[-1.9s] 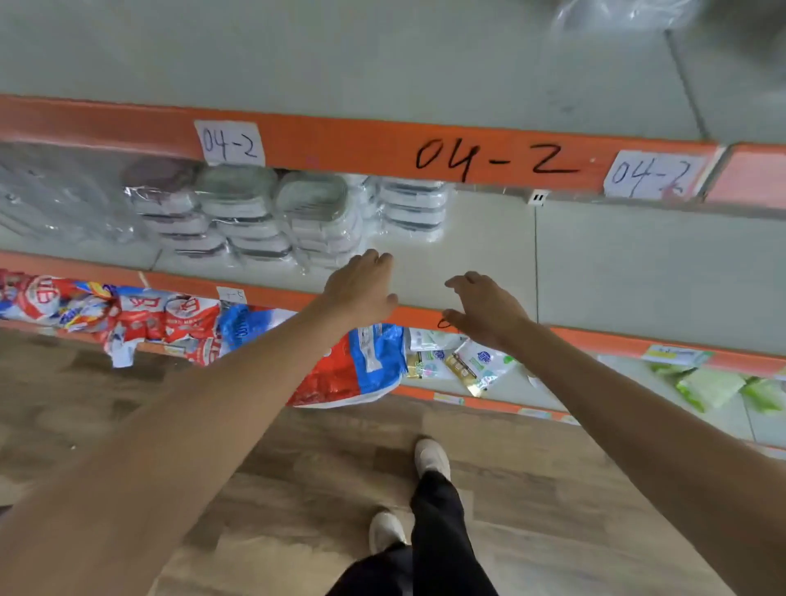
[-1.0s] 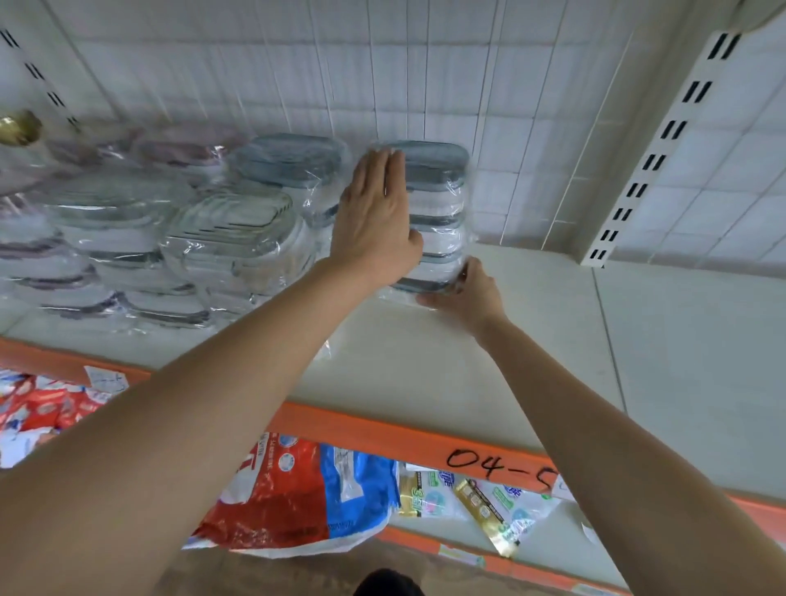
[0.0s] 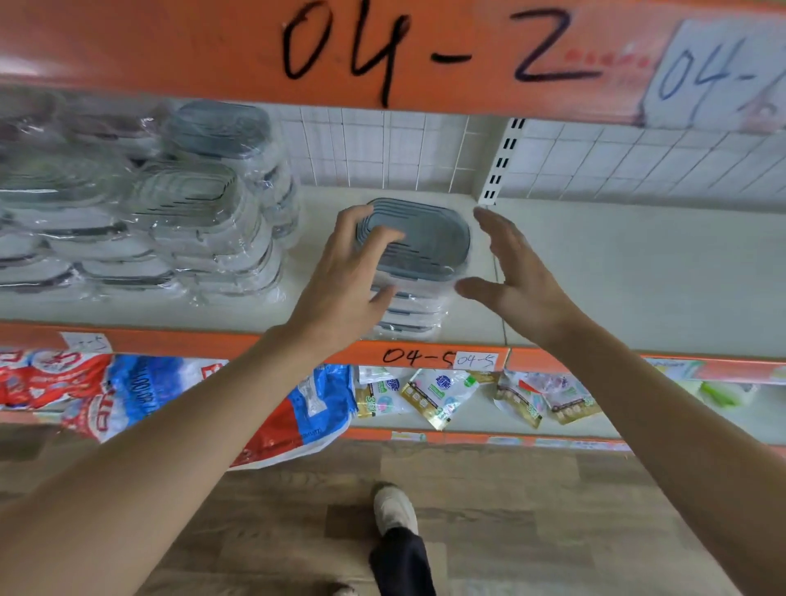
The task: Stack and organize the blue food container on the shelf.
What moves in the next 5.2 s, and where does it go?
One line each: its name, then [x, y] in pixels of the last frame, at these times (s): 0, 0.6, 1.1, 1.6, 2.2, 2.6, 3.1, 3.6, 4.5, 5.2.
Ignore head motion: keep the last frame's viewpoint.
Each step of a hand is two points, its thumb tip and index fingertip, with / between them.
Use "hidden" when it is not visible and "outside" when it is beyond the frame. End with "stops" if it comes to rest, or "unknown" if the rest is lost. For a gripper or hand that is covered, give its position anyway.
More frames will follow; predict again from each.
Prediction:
blue-lidded food container: [415, 243] [527, 312] [472, 337] [222, 375] hidden outside outside stops
blue-lidded food container: [415, 290] [413, 260] [358, 294] [95, 310] hidden hidden outside outside outside outside
left hand: [388, 288]/[395, 240] [385, 296]/[409, 221] [356, 349]/[339, 250] [89, 408]/[59, 221] unknown
right hand: [449, 281]/[470, 207] [503, 367]/[542, 297] [456, 383]/[485, 306] [304, 419]/[309, 268] outside outside outside outside outside outside

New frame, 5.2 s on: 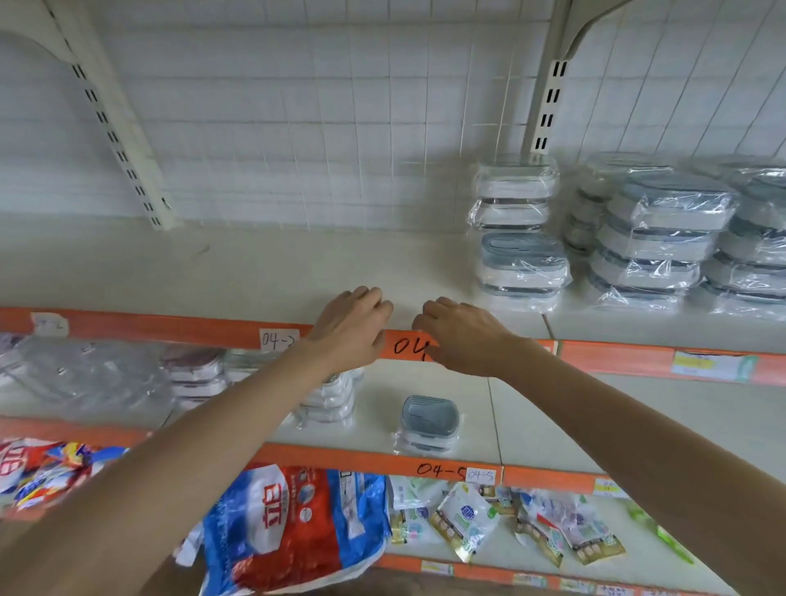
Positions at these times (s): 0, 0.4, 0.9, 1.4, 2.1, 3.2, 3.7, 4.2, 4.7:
blue-lidded food container: [430, 418] [430, 418] [430, 418] [423, 417] [478, 456] [361, 464] [372, 347] [507, 228] [525, 230]
blue-lidded food container: [427, 444] [427, 444] [427, 444] [427, 444] [429, 429] [292, 454] [284, 330] [418, 208] [470, 186]
left hand: [380, 325]/[379, 316] [370, 425]/[371, 403] [397, 443]/[393, 422] [410, 443]/[401, 410] [432, 456]/[436, 406] [300, 495]/[283, 421] [289, 370]/[283, 287] [424, 242]/[422, 174] [481, 205]/[474, 155]
right hand: [422, 339]/[410, 320] [408, 438]/[396, 410] [447, 465]/[446, 436] [424, 439]/[434, 395] [471, 485]/[494, 448] [371, 500]/[369, 430] [388, 385]/[383, 303] [511, 272]/[521, 190] [526, 243]/[522, 200]

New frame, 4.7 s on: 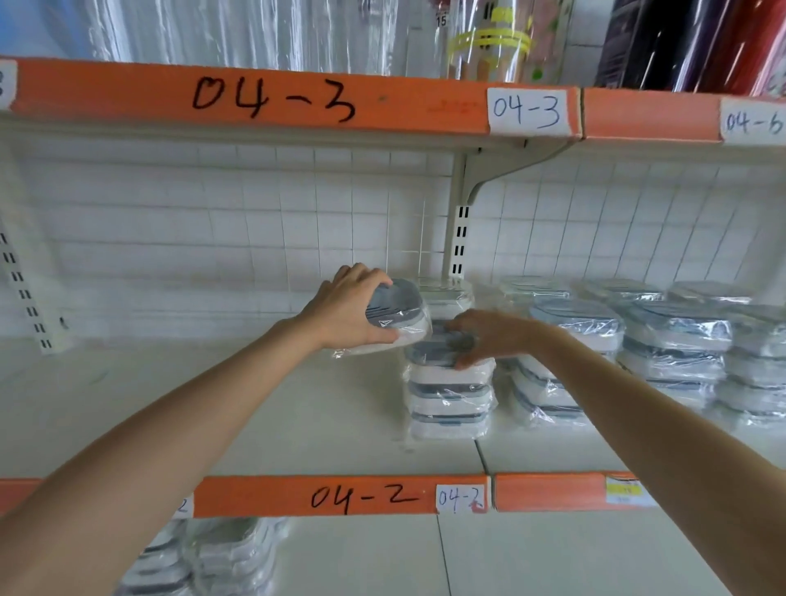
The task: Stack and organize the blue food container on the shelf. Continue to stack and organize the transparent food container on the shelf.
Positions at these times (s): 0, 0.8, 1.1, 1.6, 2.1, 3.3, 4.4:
blue-lidded food container: [389, 315] [449, 331] [455, 327] stops
transparent food container: [227, 537] [227, 537] [227, 537] [227, 537] [227, 537] [227, 537] [312, 539]
transparent food container: [232, 564] [232, 564] [232, 564] [232, 564] [232, 564] [232, 564] [316, 569]
transparent food container: [237, 584] [237, 584] [237, 584] [237, 584] [237, 584] [237, 584] [320, 589]
transparent food container: [238, 588] [238, 588] [238, 588] [238, 588] [238, 588] [238, 588] outside
left hand: [401, 334]/[392, 285] [440, 346]/[429, 301] [437, 350]/[426, 302] [302, 401]/[309, 375] [152, 566]/[174, 528] outside/[189, 562] outside/[294, 552]
right hand: [450, 367]/[444, 321] [468, 333]/[459, 306] [476, 336]/[468, 305] [359, 381]/[342, 352] [209, 560]/[200, 524] outside/[286, 574] outside

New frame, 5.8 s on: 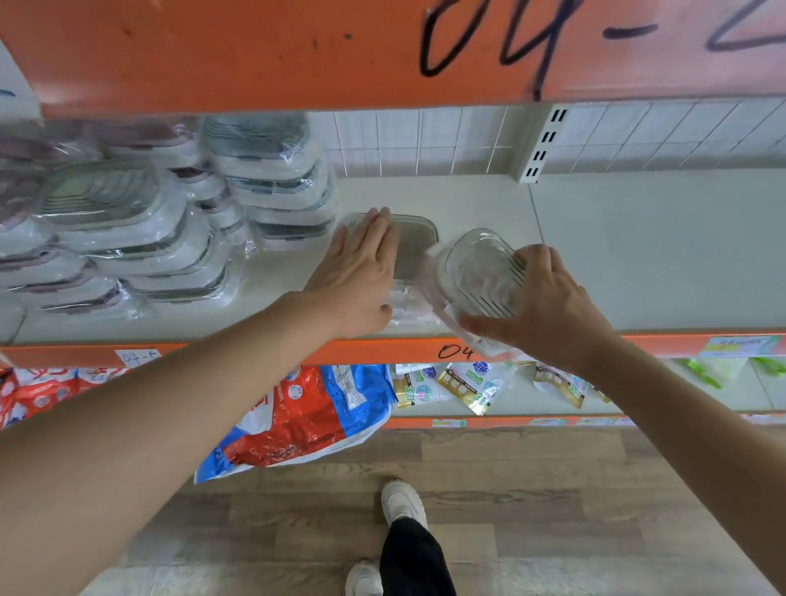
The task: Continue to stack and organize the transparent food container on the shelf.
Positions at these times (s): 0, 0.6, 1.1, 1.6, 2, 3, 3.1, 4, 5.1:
transparent food container: [479, 280] [452, 329] [47, 430] hidden outside outside outside outside outside
transparent food container: [397, 246] [327, 298] outside hidden hidden hidden hidden outside outside
left hand: [387, 295]/[393, 215] [332, 356]/[315, 264] [47, 481]/outside unknown
right hand: [453, 321]/[505, 266] [438, 373]/[482, 298] [147, 480]/[190, 296] unknown

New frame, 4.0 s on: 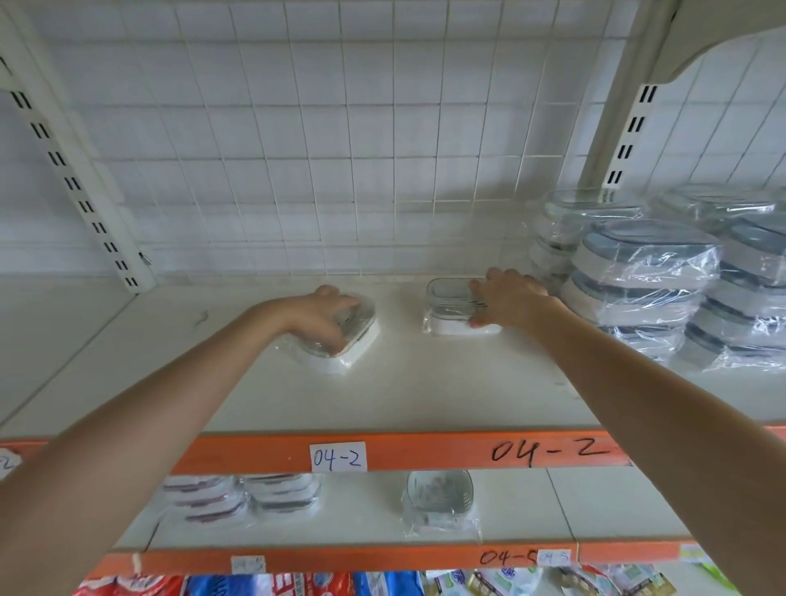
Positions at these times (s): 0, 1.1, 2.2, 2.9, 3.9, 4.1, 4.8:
transparent food container: [463, 306] [463, 326] [455, 316] [470, 319] stops
transparent food container: [338, 332] [460, 293] [445, 277] [460, 276] stops
transparent food container: [440, 493] [440, 493] [440, 493] hidden [434, 492] [433, 491] [498, 541]
transparent food container: [440, 524] [440, 524] [440, 524] [440, 524] [440, 524] [440, 524] [449, 502]
left hand: [343, 349]/[356, 299] [455, 320]/[453, 259] [392, 354]/[386, 338] [315, 559]/[313, 529] [412, 553]/[399, 517] [420, 554]/[406, 520] [444, 533]/[445, 475]
right hand: [466, 320]/[473, 285] [470, 281]/[478, 274] [474, 291]/[452, 273] [335, 545]/[330, 511] [440, 523]/[441, 461] [440, 520]/[440, 453] [497, 574]/[508, 515]

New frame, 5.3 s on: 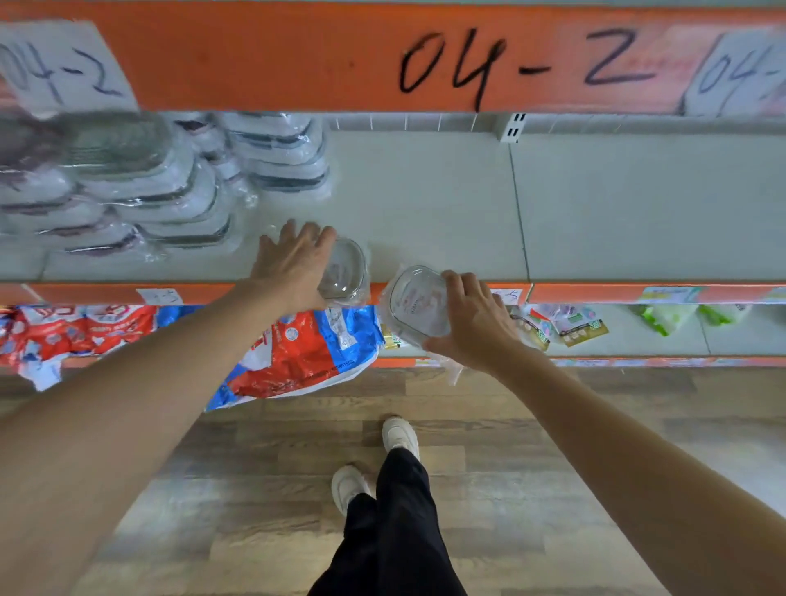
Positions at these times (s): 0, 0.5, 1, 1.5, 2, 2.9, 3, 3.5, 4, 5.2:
transparent food container: [419, 306] [149, 216] outside outside outside outside outside outside outside hidden
transparent food container: [336, 270] outside outside outside outside outside outside outside outside hidden
left hand: [332, 305]/[328, 237] outside outside outside outside outside outside outside outside outside
right hand: [419, 340]/[440, 273] [144, 330]/[157, 134] outside outside outside outside outside outside outside unknown

